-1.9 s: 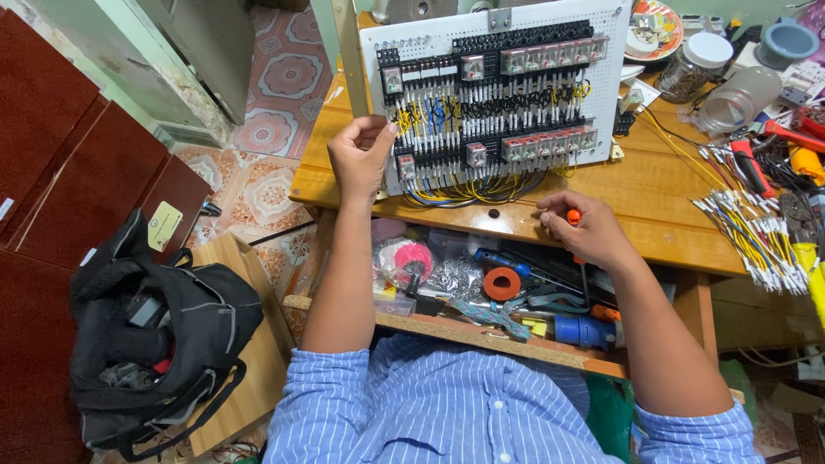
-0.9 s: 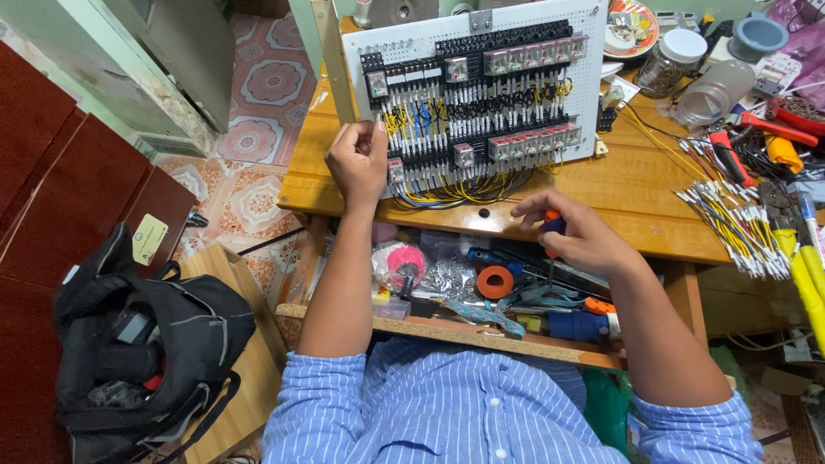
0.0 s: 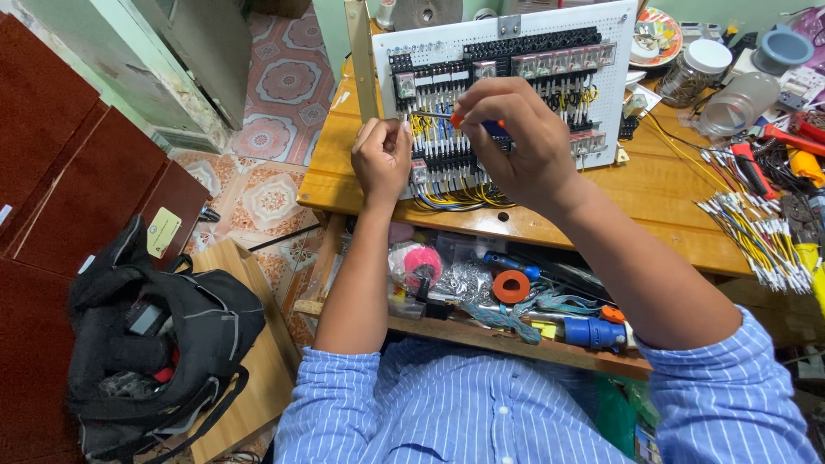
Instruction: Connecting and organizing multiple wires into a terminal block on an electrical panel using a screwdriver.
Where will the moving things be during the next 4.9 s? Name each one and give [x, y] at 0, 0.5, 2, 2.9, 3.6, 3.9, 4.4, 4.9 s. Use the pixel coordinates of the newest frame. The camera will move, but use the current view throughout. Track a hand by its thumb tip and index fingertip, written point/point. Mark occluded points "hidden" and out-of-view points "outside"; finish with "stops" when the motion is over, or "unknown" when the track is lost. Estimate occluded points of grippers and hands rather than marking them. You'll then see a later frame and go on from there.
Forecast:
orange and blue screwdriver: [462, 119] [440, 117] hidden [411, 102] stops
left hand: [404, 123]/[406, 133] [404, 127]/[403, 127] [408, 124]/[396, 110] [401, 123]/[398, 110] [406, 122]/[404, 116] [402, 121]/[395, 104] [408, 121]/[406, 118] [397, 123]/[399, 115]
right hand: [468, 121]/[468, 119] [429, 113]/[430, 113] [413, 123]/[382, 119] [410, 118]/[391, 106] [396, 127]/[405, 118] [414, 123]/[392, 112] [406, 123]/[386, 110] [411, 129]/[387, 107]

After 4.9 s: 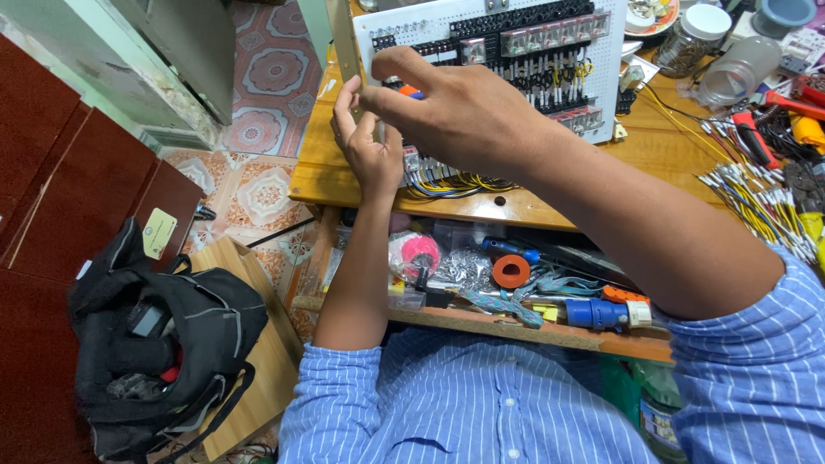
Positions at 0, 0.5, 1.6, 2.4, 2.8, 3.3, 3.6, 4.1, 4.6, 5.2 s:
orange and blue screwdriver: [405, 90] [405, 85] [411, 88] [423, 75] [423, 77] [419, 81] hidden hidden hidden hidden
left hand: [388, 109]/[389, 101] [391, 114]/[398, 118] [395, 103]/[401, 107] [392, 105]/[401, 107] [393, 105]/[400, 107] stops
right hand: [401, 114]/[374, 92] [394, 105]/[377, 88] [408, 106]/[382, 98] [421, 86]/[405, 84] [425, 91]/[410, 86] [430, 111]/[407, 89] [428, 118]/[399, 95] [393, 86]/[396, 77] [387, 91]/[396, 87] [374, 107]/[408, 76]

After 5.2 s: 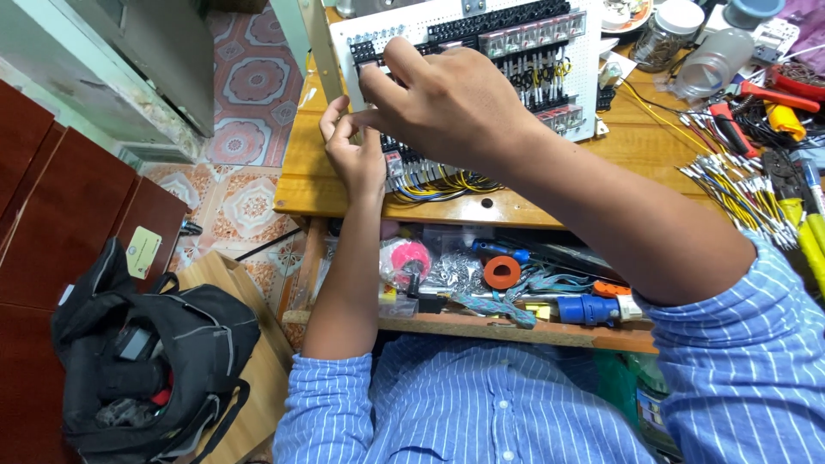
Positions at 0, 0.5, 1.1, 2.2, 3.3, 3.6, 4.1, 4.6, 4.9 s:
orange and blue screwdriver: hidden hidden hidden [443, 127] [456, 133] stops
left hand: [369, 114]/[377, 118] [374, 108]/[377, 118] [373, 107]/[377, 116] [379, 125]/[373, 133] [372, 130]/[374, 127] [374, 134]/[372, 135] [385, 140]/[369, 140] [382, 140]/[370, 152] [375, 138]/[369, 152]
right hand: [352, 118]/[385, 85] [390, 105]/[367, 77] [372, 111]/[375, 68] [447, 125]/[460, 123] [474, 128]/[481, 129] stops

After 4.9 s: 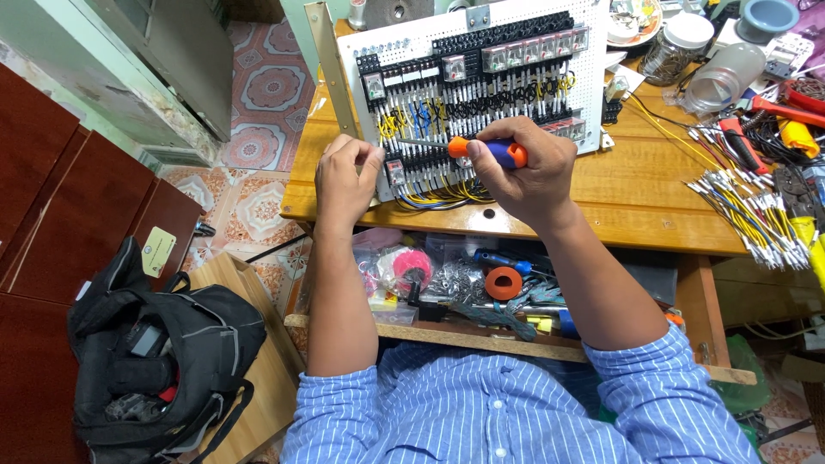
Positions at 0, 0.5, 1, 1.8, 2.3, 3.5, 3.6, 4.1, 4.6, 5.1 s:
orange and blue screwdriver: [459, 147] [464, 145] [462, 145] [461, 149] [466, 147] [449, 155] [443, 162] [434, 171] [401, 179] hidden
left hand: [379, 147]/[373, 161] [374, 144]/[370, 155] [368, 140]/[376, 156] [376, 142]/[376, 136] [378, 138]/[378, 140] [379, 129]/[376, 133] [378, 127]/[376, 133] [378, 127]/[380, 136] stops
right hand: [472, 144]/[482, 141] [478, 140]/[486, 138] [475, 141]/[483, 139] [477, 145]/[485, 142] [481, 144]/[489, 138] [455, 160]/[463, 151] [446, 167]/[456, 158] [435, 182]/[444, 172] [405, 198]/[399, 190] [393, 212]/[382, 197]

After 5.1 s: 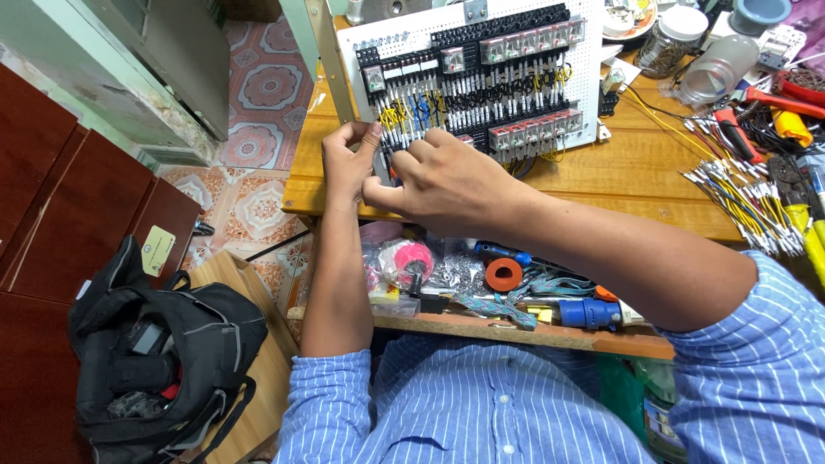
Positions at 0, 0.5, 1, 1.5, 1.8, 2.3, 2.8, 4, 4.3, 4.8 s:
orange and blue screwdriver: hidden hidden hidden hidden hidden hidden [402, 180] [516, 191] stops
left hand: [382, 122]/[381, 130] [384, 128]/[382, 137] [385, 129]/[381, 137] [387, 128]/[383, 137] [384, 127]/[382, 136] [384, 128]/[381, 136] [379, 129]/[356, 132] [385, 129]/[385, 136] stops
right hand: [391, 202]/[381, 188] [377, 230]/[379, 210] [377, 219]/[371, 201] [387, 214]/[379, 202] [382, 223]/[378, 205] [380, 230]/[382, 209] [393, 225]/[403, 217] [531, 200]/[536, 201] stops

